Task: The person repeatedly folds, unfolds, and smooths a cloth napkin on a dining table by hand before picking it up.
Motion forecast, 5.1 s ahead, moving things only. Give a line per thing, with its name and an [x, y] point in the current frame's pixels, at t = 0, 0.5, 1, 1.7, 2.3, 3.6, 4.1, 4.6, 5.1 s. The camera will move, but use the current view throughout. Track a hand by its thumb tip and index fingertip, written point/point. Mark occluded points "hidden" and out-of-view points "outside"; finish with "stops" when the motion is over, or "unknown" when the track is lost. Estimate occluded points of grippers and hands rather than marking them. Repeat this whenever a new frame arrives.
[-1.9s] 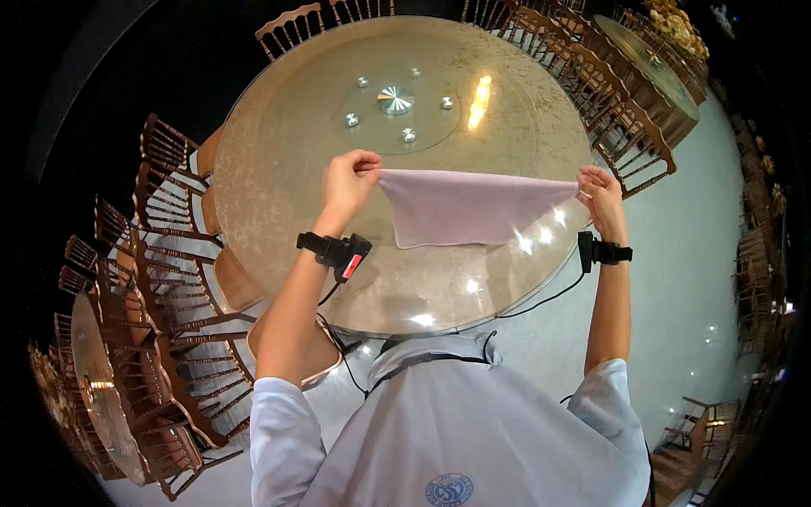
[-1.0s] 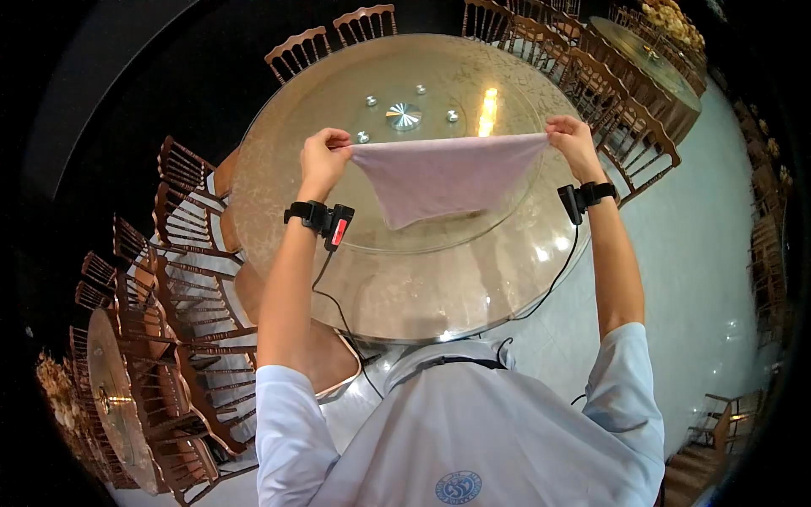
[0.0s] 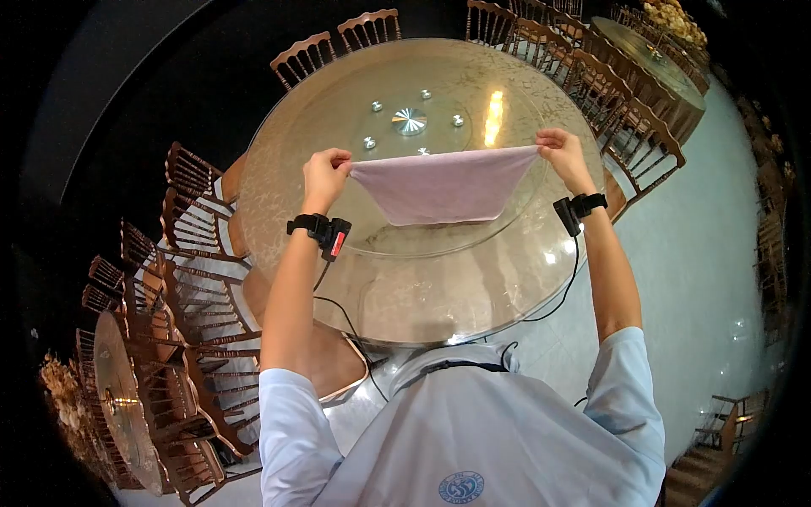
pink cloth napkin: [444, 188] [445, 199] [444, 203] [441, 192] [445, 308] [444, 306] [444, 305] [444, 306] [446, 313]
left hand: [345, 166]/[346, 157] [343, 166]/[345, 157] [347, 173]/[348, 167] [339, 165]/[339, 158] [370, 361]/[371, 356] [375, 283]/[373, 279] [405, 347]/[409, 331] [397, 345]/[403, 338] [388, 348]/[392, 343]
right hand: [543, 149]/[537, 135] [546, 156]/[536, 141] [547, 159]/[534, 149] [550, 149]/[537, 139] [544, 328]/[532, 324] [507, 266]/[504, 259] [504, 330]/[498, 315] [504, 327]/[500, 321] [513, 328]/[507, 322]

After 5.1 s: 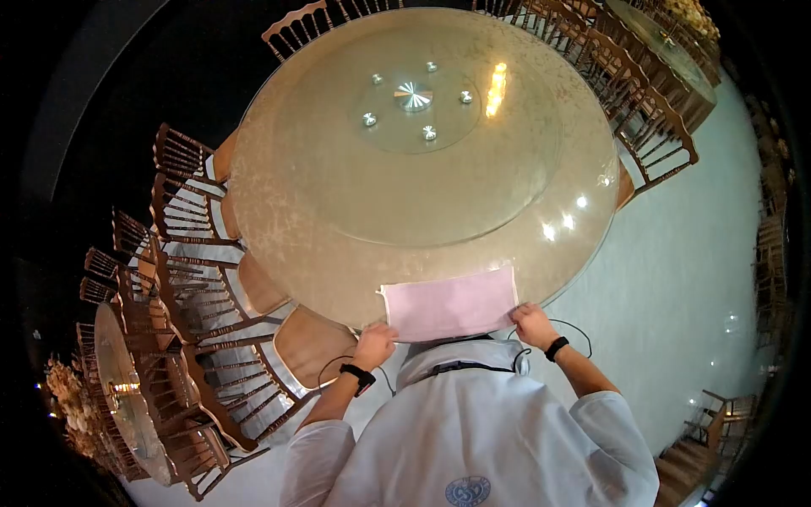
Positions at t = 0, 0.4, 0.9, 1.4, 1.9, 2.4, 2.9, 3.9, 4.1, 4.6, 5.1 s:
pink cloth napkin: [451, 307] [450, 295] [449, 292] [451, 292] [450, 290] [444, 293] [449, 301] [449, 288] stops
left hand: [391, 343]/[395, 337] [386, 297]/[386, 292] [384, 289]/[383, 284] [385, 293]/[382, 284] [392, 305]/[392, 295] [366, 283]/[360, 270] [384, 299]/[371, 281] [388, 278]/[384, 272] [408, 310]/[405, 300] [406, 318]/[407, 310] [401, 312]/[401, 307]
right hand: [520, 325]/[514, 318] [517, 285]/[517, 283] [516, 273]/[513, 271] [513, 291]/[513, 280] [509, 291]/[510, 284] [517, 283]/[516, 280] [516, 286]/[517, 281] [510, 268]/[510, 261] [501, 305]/[500, 295] [499, 313]/[497, 308] [504, 301]/[504, 299]

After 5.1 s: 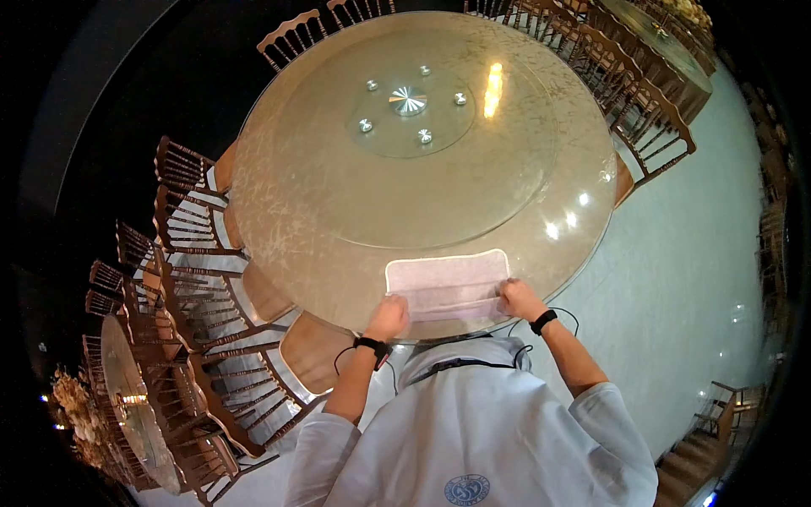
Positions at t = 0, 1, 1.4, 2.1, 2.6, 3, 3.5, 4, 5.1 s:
pink cloth napkin: [450, 288] [449, 287] [452, 290] [450, 288] [449, 287] [447, 286] [448, 286] [450, 304] [464, 299]
left hand: [403, 314]/[403, 309] [399, 279]/[395, 268] [394, 271]/[389, 265] [386, 269]/[382, 266] [404, 270]/[402, 261] [399, 275]/[395, 268] [391, 322]/[393, 316] [396, 351]/[397, 347] [356, 304]/[352, 293]
right hand: [505, 300]/[505, 297] [504, 268]/[508, 264] [509, 266]/[507, 262] [514, 256]/[514, 248] [491, 286]/[488, 264] [495, 290]/[492, 277] [510, 309]/[509, 304] [511, 337]/[504, 329] [570, 278]/[569, 274]

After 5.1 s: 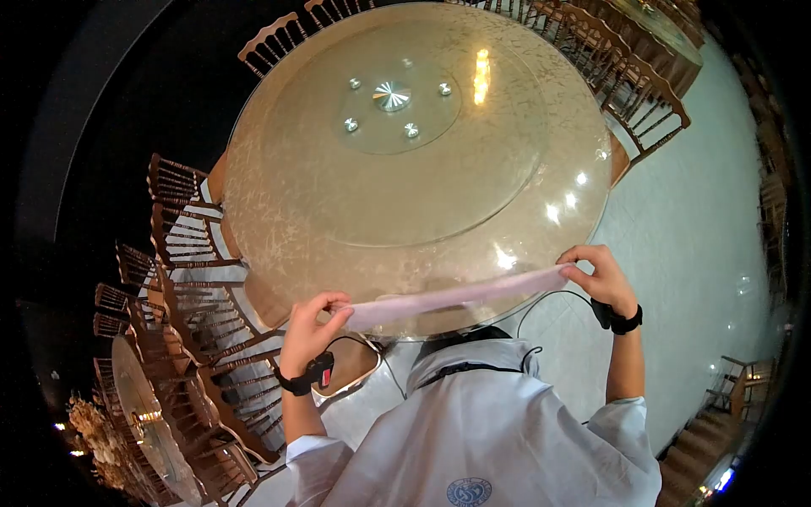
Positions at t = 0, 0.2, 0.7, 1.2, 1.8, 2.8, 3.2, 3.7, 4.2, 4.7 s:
pink cloth napkin: [456, 298] [454, 294] [446, 264] [455, 315] [448, 279] [454, 288] stops
left hand: [349, 310]/[345, 299] [360, 287]/[356, 278] [369, 259]/[367, 253] [358, 309]/[359, 303] [382, 259]/[384, 256] [400, 309]/[390, 298] [418, 332]/[419, 322] [415, 329]/[416, 324] [408, 309]/[407, 307] [412, 320]/[418, 310]
right hand: [566, 268]/[564, 264] [550, 250]/[549, 245] [518, 229]/[518, 225] [554, 269]/[551, 264] [516, 235]/[511, 232] [515, 279]/[521, 273] [511, 291]/[517, 296] [515, 295]/[522, 288] [514, 281]/[521, 276] [509, 284]/[516, 284]

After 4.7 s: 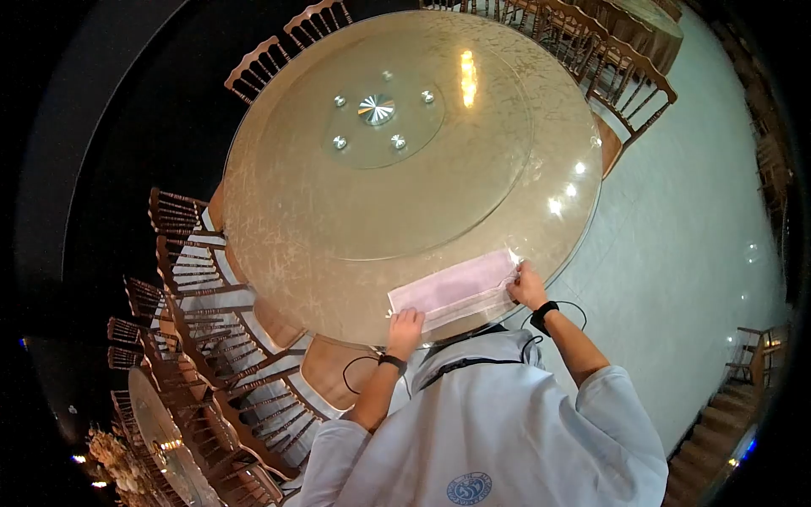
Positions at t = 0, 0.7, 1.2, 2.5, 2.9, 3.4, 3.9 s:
left hand: [417, 327]/[421, 317] [408, 322]/[392, 314] [406, 318]/[400, 317] [403, 314]/[405, 304] [400, 310]/[400, 303] [407, 309]/[400, 299] [393, 306]/[392, 301]
right hand: [510, 283]/[517, 281] [507, 275]/[518, 263] [507, 272]/[514, 269] [524, 262]/[521, 258] [520, 260]/[520, 256] [517, 266]/[520, 252] [518, 262]/[515, 247]

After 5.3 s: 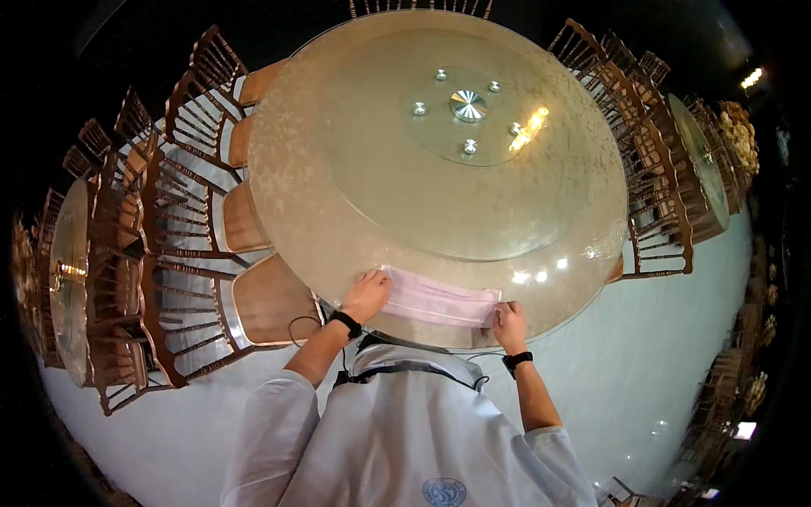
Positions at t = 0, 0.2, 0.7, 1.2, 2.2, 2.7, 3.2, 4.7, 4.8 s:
left hand: [385, 295]/[388, 287] [390, 292]/[390, 280] [386, 278]/[382, 272] [441, 303]/[445, 295] [387, 293]/[374, 284] [385, 290]/[375, 287] [382, 286]/[372, 273] [373, 289]/[371, 293] [373, 291]/[370, 295]
right hand: [498, 316]/[497, 307] [491, 314]/[488, 304] [497, 312]/[497, 305] [472, 304]/[465, 292] [491, 317]/[492, 314] [493, 308]/[497, 306] [498, 312]/[505, 307] [494, 309]/[490, 314] [494, 309]/[491, 313]

